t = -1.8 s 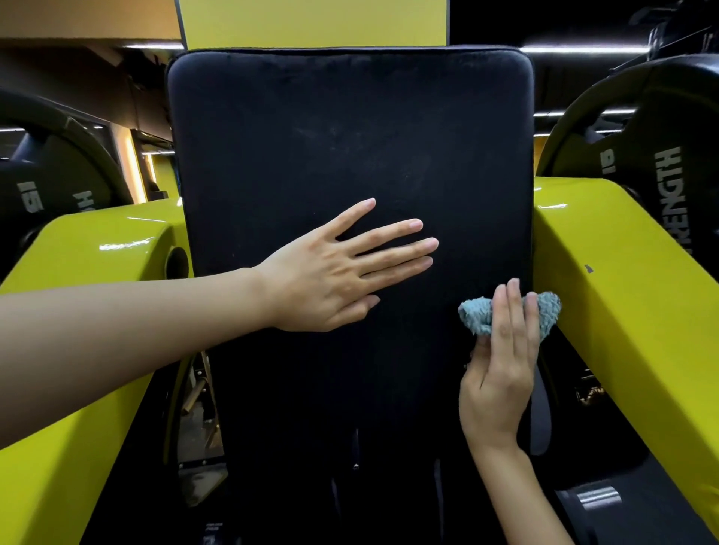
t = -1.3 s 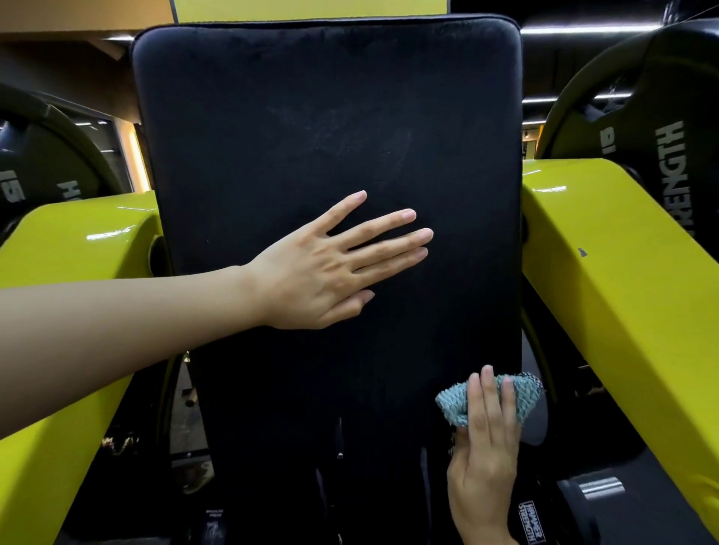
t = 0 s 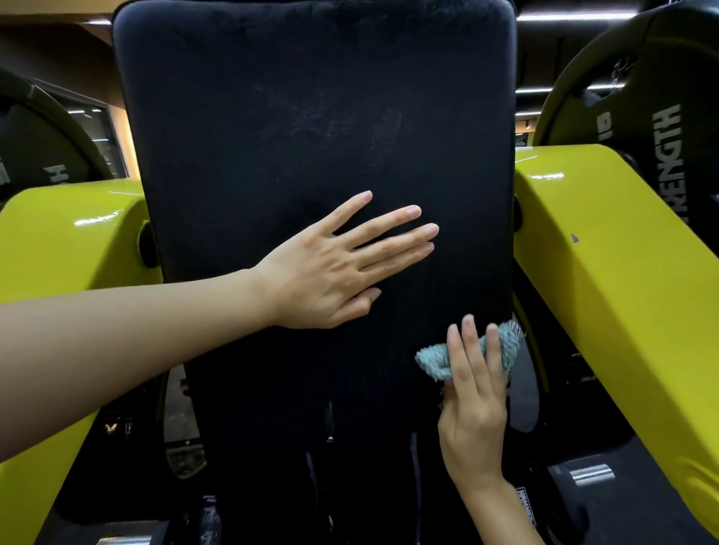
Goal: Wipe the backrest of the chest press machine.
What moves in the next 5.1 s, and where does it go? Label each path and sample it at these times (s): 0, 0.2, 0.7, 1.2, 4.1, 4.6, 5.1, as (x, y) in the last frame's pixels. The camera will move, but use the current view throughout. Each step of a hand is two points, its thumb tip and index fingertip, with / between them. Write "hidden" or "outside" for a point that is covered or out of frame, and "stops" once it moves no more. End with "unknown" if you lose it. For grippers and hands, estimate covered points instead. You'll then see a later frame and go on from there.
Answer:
light teal cleaning cloth: (471, 352) (480, 286) (471, 350) (483, 366) hidden (362, 407) (315, 426)
left hand: (379, 282)/(427, 234) (380, 283)/(428, 233) (382, 284)/(429, 234) (383, 287)/(430, 237) (278, 351)/(338, 311) (292, 349)/(347, 323) (305, 355)/(356, 322)
right hand: (453, 365)/(459, 325) (462, 301)/(467, 262) (449, 365)/(457, 325) (456, 379)/(477, 341) unknown

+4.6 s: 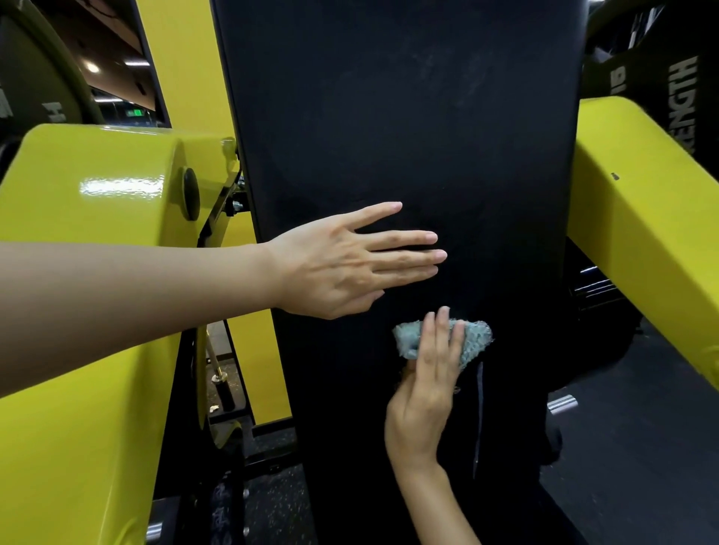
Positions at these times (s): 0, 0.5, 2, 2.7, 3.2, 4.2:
light teal cleaning cloth: (443, 340) (397, 364) (530, 367) (499, 370) (475, 371) (428, 395)
left hand: (384, 288)/(434, 259) (396, 293)/(443, 258) (446, 304)/(481, 257) (442, 308)/(477, 261) (446, 309)/(480, 262) (452, 314)/(486, 267)
right hand: (424, 364)/(439, 318) (389, 384)/(390, 338) (525, 389)/(521, 346) (491, 382)/(491, 349) (453, 390)/(457, 346) (404, 410)/(414, 370)

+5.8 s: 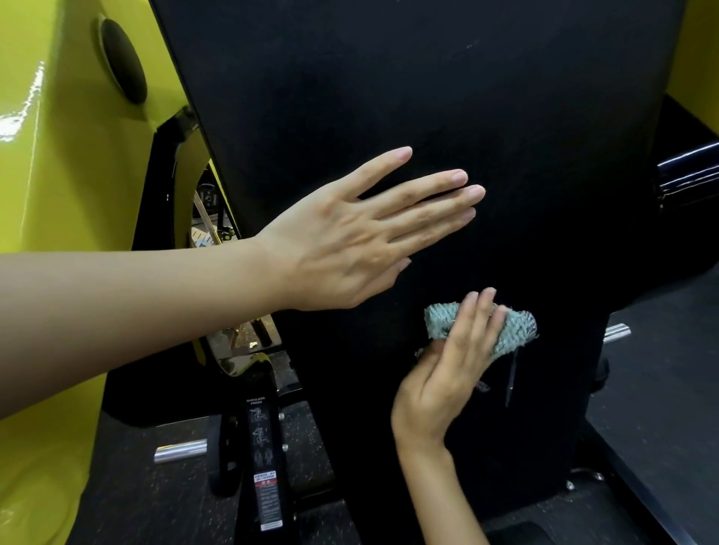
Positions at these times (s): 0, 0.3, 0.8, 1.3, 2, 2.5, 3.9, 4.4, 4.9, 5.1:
light teal cleaning cloth: (480, 327) (324, 361) (506, 325) (328, 398) (435, 371) (438, 371) hidden (489, 376) (582, 339) (558, 362)
left hand: (408, 251)/(466, 192) (413, 246)/(472, 193) (416, 252)/(477, 198) (424, 259)/(482, 204) (429, 269)/(489, 212) (432, 273)/(495, 220) (467, 304)/(528, 252) (479, 309)/(531, 260) (481, 314)/(537, 262) (485, 314)/(535, 261)
right hand: (453, 337)/(484, 301) (305, 375)/(297, 330) (481, 334)/(499, 295) (315, 410)/(306, 371) (407, 378)/(431, 337) (414, 383)/(429, 338) unknown

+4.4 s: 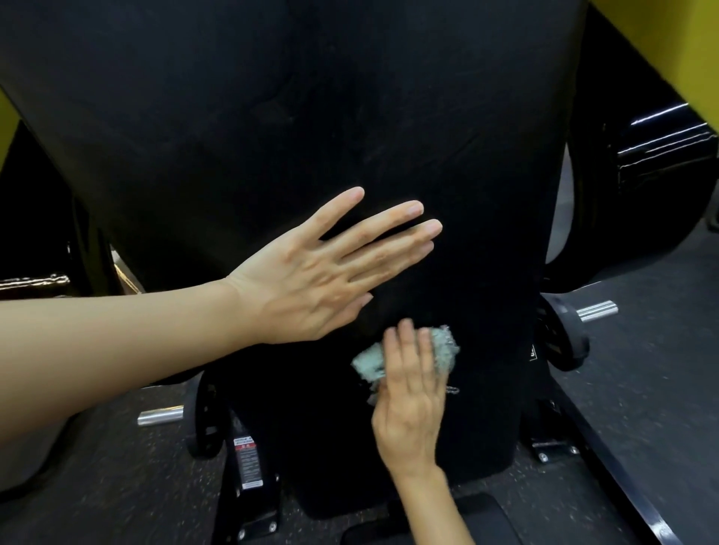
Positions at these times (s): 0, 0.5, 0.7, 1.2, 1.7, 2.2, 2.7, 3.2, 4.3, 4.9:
light teal cleaning cloth: (407, 356) (511, 319) (485, 343) (471, 389) (522, 299) (430, 385) (497, 344) (365, 384) (318, 414) (316, 419)
left hand: (379, 286)/(433, 232) (388, 290)/(441, 234) (394, 291)/(442, 233) (400, 299)/(433, 242) (392, 346)/(419, 298) (371, 368)/(403, 327) (353, 385)/(384, 343) (330, 388)/(364, 349) (320, 382)/(355, 346) (319, 387)/(351, 347)
right hand: (389, 368)/(397, 323) (476, 329)/(505, 291) (460, 357)/(474, 315) (456, 401)/(454, 372) (498, 315)/(509, 271) (413, 399)/(413, 367) (472, 356)/(486, 317) (344, 401)/(355, 364) (315, 427)/(301, 404) (304, 436)/(305, 406)

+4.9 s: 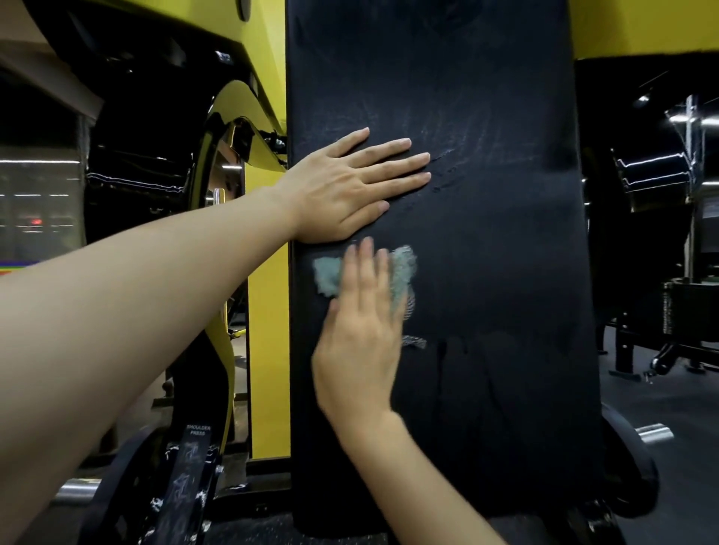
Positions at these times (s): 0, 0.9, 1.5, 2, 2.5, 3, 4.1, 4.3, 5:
light teal cleaning cloth: (365, 274) (433, 291) (355, 348) (499, 323) (465, 341) (550, 334) (567, 296) (568, 376) (556, 322)
left hand: (388, 200)/(424, 170) (387, 216)/(418, 177) (388, 251)/(418, 208) (389, 279)/(419, 235) (391, 281)/(420, 237) (395, 284)/(423, 239) (438, 308)/(464, 259) (440, 309)/(465, 259) (444, 312)/(471, 262)
right hand: (343, 305)/(359, 249) (403, 314)/(422, 266) (354, 383)/(329, 328) (474, 343)/(485, 296) (457, 367)/(447, 315) (518, 351)/(540, 307) (551, 319)/(553, 272) (552, 402)/(551, 351) (543, 347)/(542, 297)

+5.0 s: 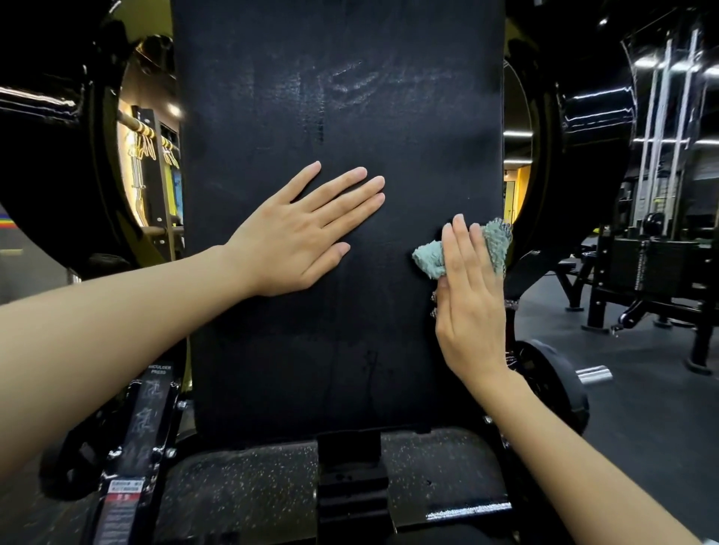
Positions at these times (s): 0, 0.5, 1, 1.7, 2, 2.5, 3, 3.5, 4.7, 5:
light teal cleaning cloth: (463, 251) (439, 384) (426, 304) (352, 350) (426, 337) (229, 360) (371, 284) (223, 358) (269, 381) (342, 373)
left hand: (346, 238)/(376, 187) (346, 242)/(375, 193) (344, 262)/(373, 213) (286, 287)/(331, 256) (277, 284)/(325, 257) (273, 275)/(321, 251) (265, 261)/(316, 238) (265, 254)/(315, 229) (272, 261)/(313, 221) (277, 270)/(315, 226)
right hand: (450, 276)/(451, 226) (430, 408)/(421, 359) (414, 323)/(416, 277) (347, 372)/(333, 324) (403, 351)/(419, 308) (225, 386)/(193, 337) (361, 307)/(361, 257) (218, 388)/(190, 336) (274, 403)/(241, 364) (347, 394)/(321, 349)

